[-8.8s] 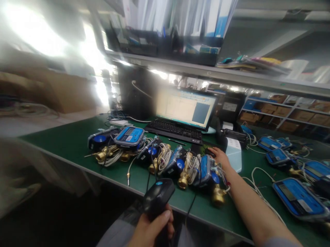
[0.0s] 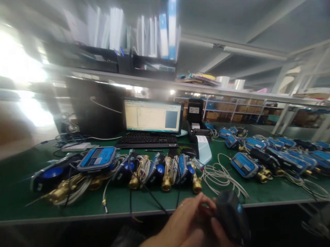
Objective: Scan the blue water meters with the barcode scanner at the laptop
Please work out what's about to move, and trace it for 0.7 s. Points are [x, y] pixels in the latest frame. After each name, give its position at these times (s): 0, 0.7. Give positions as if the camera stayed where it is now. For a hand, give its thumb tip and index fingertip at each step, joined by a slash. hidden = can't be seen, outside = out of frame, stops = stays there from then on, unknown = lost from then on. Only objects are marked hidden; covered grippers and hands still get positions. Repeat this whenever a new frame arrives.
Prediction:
black handheld barcode scanner: [232, 215] [194, 209]
left hand: [203, 236]/[203, 198] [175, 229]/[173, 217]
right hand: [213, 218]/[203, 205] [199, 228]/[195, 215]

